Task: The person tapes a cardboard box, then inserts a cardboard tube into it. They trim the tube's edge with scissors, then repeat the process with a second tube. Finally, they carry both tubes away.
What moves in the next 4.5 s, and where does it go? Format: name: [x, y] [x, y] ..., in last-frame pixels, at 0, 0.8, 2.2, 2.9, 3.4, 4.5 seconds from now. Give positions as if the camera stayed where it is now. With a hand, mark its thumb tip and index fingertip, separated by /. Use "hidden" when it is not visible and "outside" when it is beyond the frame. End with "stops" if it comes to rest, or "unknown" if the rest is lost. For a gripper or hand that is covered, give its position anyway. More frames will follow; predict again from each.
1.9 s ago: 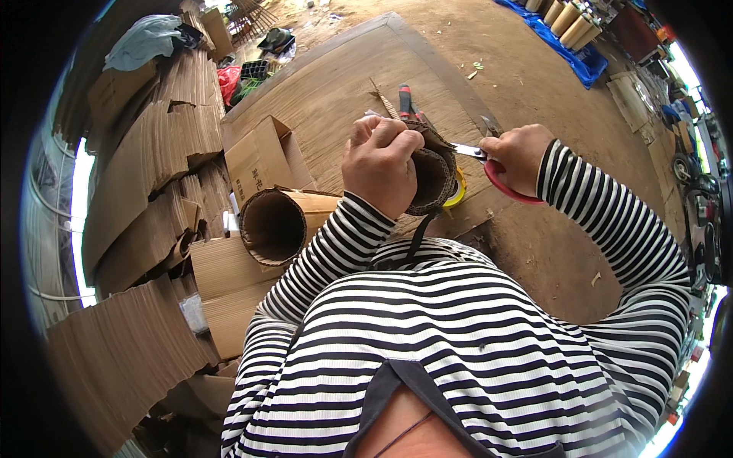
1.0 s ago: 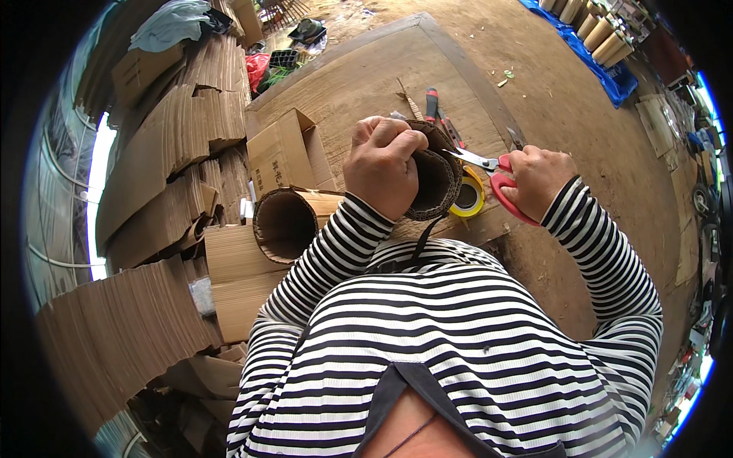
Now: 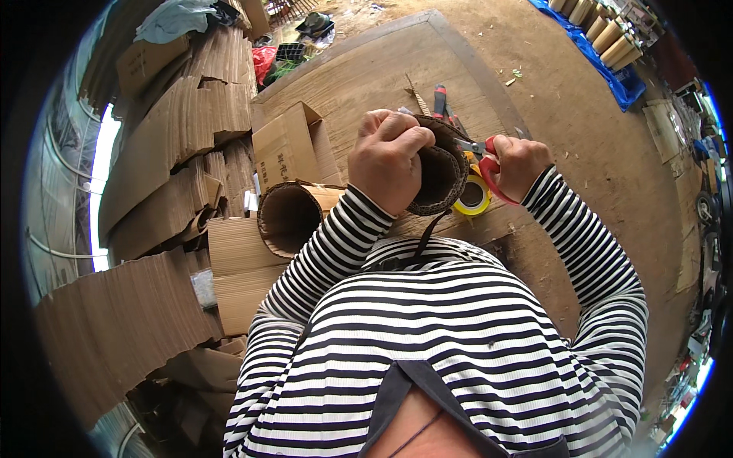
wide cardboard tube: [435, 171] [414, 162] [389, 145] [403, 162] [408, 166] [397, 153]
red-handled scissors: [481, 151] [469, 136] [454, 113] [451, 125] [454, 132] [453, 110]
left hand: [409, 145]/[426, 139] [381, 134]/[383, 121] [361, 126]/[355, 105] [374, 129]/[371, 123] [388, 125]/[392, 116] [380, 102]/[374, 89]
right hand: [491, 163]/[495, 148] [476, 137]/[478, 120] [468, 117]/[468, 102] [465, 134]/[469, 110] [466, 134]/[465, 108] [464, 118]/[467, 100]

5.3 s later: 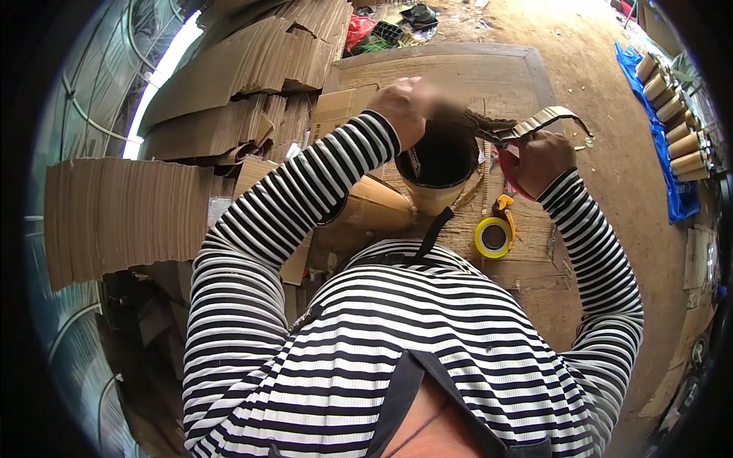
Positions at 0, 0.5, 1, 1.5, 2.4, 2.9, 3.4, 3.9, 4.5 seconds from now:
wide cardboard tube: [439, 160] [433, 160] [435, 156] [431, 168] [435, 161] [439, 175] [442, 179] [460, 164] [454, 176]
red-handled scissors: [502, 145] [504, 148] [501, 145] [490, 148] [498, 149] [497, 163] [495, 153] [518, 149] [516, 157]
left hand: [433, 105]/[437, 97] [437, 113]/[449, 107] [440, 108]/[457, 102] [434, 121]/[446, 116] [441, 120]/[446, 108] [444, 141]/[448, 127] [453, 150]/[455, 133] [433, 162]/[424, 139] [420, 154]/[422, 144]
right hand: [507, 153]/[524, 154] [509, 156]/[529, 156] [501, 155]/[528, 162] [496, 150]/[510, 136] [505, 155]/[519, 155] [506, 162]/[526, 160] [501, 153]/[517, 139] [528, 155]/[538, 142] [524, 164]/[528, 151]

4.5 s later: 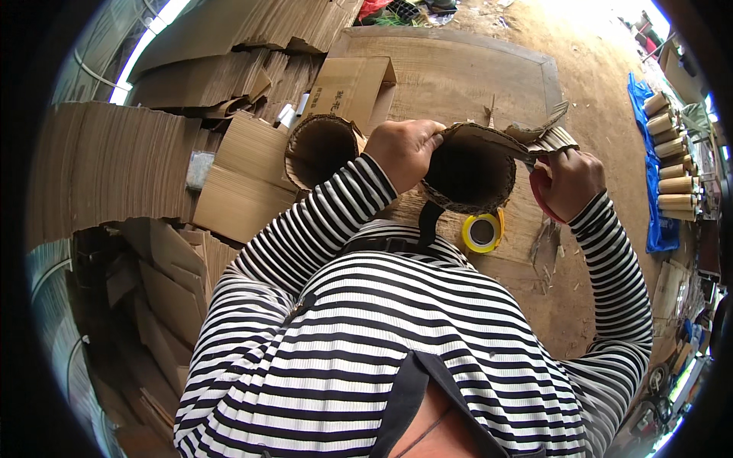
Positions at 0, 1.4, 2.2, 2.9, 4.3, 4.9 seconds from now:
wide cardboard tube: [468, 168] [462, 225] [435, 189] [400, 153] [409, 165] [409, 165]
red-handled scissors: [531, 161] [522, 196] [524, 174] [522, 230] [515, 236] [515, 236]
cardboard offcut strips: hidden hidden [504, 166] [504, 166] [514, 133] [496, 134]
left hand: [438, 138]/[440, 128] [442, 195]/[451, 177] [423, 183]/[412, 140] [404, 189]/[409, 171] [282, 197]/[261, 179] [277, 232]/[264, 218]
right hand: [538, 171]/[544, 159] [530, 199]/[534, 180] [522, 189]/[521, 184] [515, 242]/[530, 236] [502, 166]/[510, 166] [480, 169]/[488, 174]

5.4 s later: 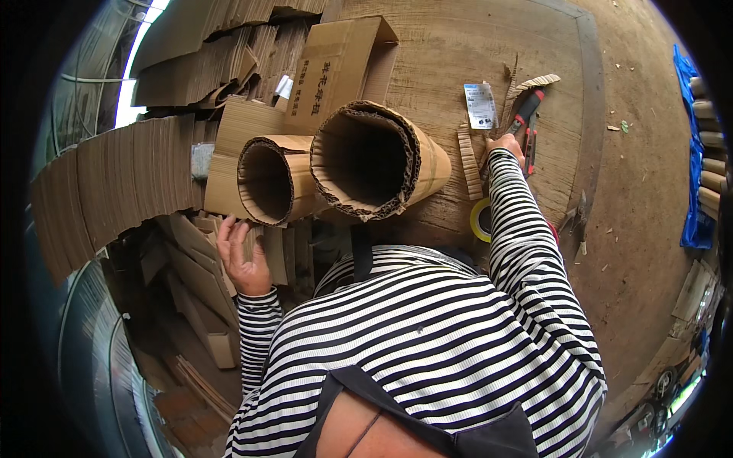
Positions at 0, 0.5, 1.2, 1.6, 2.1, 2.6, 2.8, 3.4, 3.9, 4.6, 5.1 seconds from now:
wide cardboard tube: [380, 161] [380, 161] [380, 161] [380, 161] [380, 161] [380, 161] [380, 161] [380, 161] [380, 161] [380, 161] [446, 153]
narrower cardboard tube: [283, 180] [283, 180] [283, 180] [283, 180] [283, 180] [283, 180] [283, 180] [283, 180] [283, 180] [283, 180] [318, 184]
cardboard offcut strips: [510, 109] [482, 111] [465, 115] [472, 105] [511, 341] [433, 401] [410, 400] hidden hidden hidden hidden
left hand: [258, 237]/[247, 220] [264, 233]/[253, 219] [265, 236]/[258, 222] [231, 197]/[220, 184] [194, 98]/[199, 82] [241, 234]/[240, 178] [341, 315]/[345, 324] [187, 189]/[180, 175] [231, 143]/[228, 133] [252, 168]/[242, 146] [295, 159]/[289, 136]
right hand: [497, 141]/[505, 146] [478, 150]/[490, 148] [475, 160]/[491, 149] [480, 144]/[492, 142] [473, 278]/[495, 286] [408, 365]/[405, 375] [397, 379]/[400, 390] [469, 275]/[488, 268] [426, 205]/[455, 188] [388, 212]/[419, 154] [457, 212]/[455, 187]

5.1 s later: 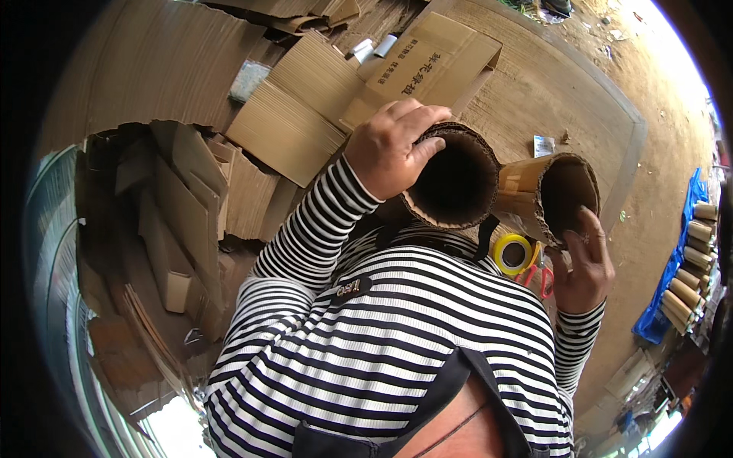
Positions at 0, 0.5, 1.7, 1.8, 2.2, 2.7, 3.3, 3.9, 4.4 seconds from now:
wide cardboard tube: [545, 197] [542, 190] [545, 195] [546, 191] [561, 196] [547, 202] [550, 200] [557, 203] [559, 206]
narrower cardboard tube: [450, 177] [421, 174] [456, 120] [456, 112] [481, 87] [557, 61] [537, 57] [550, 54] [550, 54]
long printed cardboard box: [424, 76] [424, 76] [424, 76] [424, 76] [424, 76] [424, 76] [424, 76] [424, 76] [426, 92]
left hand: [434, 140]/[443, 115] [405, 124]/[416, 115] [445, 161]/[481, 101] [436, 145]/[460, 101] [494, 87]/[497, 65] [574, 62]/[572, 45] [543, 63]/[544, 55] [556, 67]/[571, 54] [418, 101]/[418, 96]
right hand: [552, 251]/[565, 233] [543, 247]/[559, 232] [555, 246]/[571, 229] [555, 239]/[575, 229] [562, 251]/[584, 247] [540, 255]/[561, 246] [547, 249]/[570, 236] [553, 252]/[576, 242] [559, 257]/[582, 246]

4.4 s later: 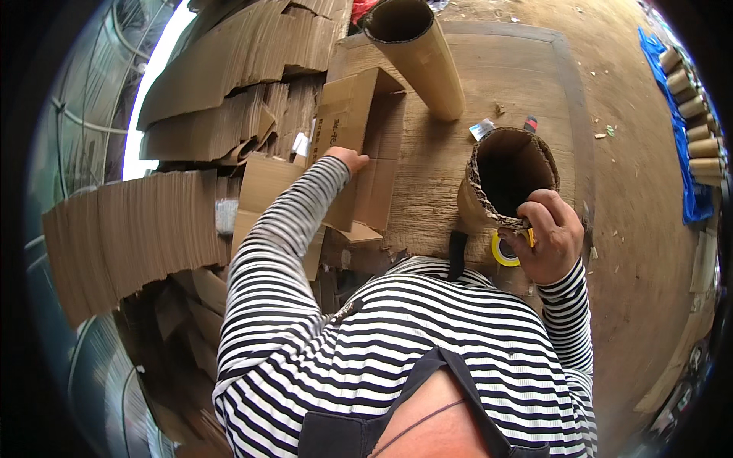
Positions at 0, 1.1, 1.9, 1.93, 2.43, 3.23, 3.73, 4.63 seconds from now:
wide cardboard tube: [507, 183] [555, 174] [305, 271] [297, 273] [332, 257] [375, 231] [417, 230] [416, 221]
long printed cardboard box: [360, 155] [360, 242] [338, 236] [339, 231] [340, 231] [391, 224] [411, 229] [413, 232]
left hand: [357, 167]/[356, 162] [391, 264]/[392, 261] [413, 273]/[413, 217] [417, 272]/[420, 220] [399, 247]/[412, 230] [356, 237]/[353, 209] [365, 220]/[368, 211] [431, 245]/[447, 217]
right hand: [517, 235]/[528, 212] [675, 282]/[698, 238] [331, 304]/[308, 291] [325, 296]/[307, 283] [309, 224]/[317, 204] [406, 245]/[403, 238] [496, 251]/[512, 243] [508, 231]/[511, 223]

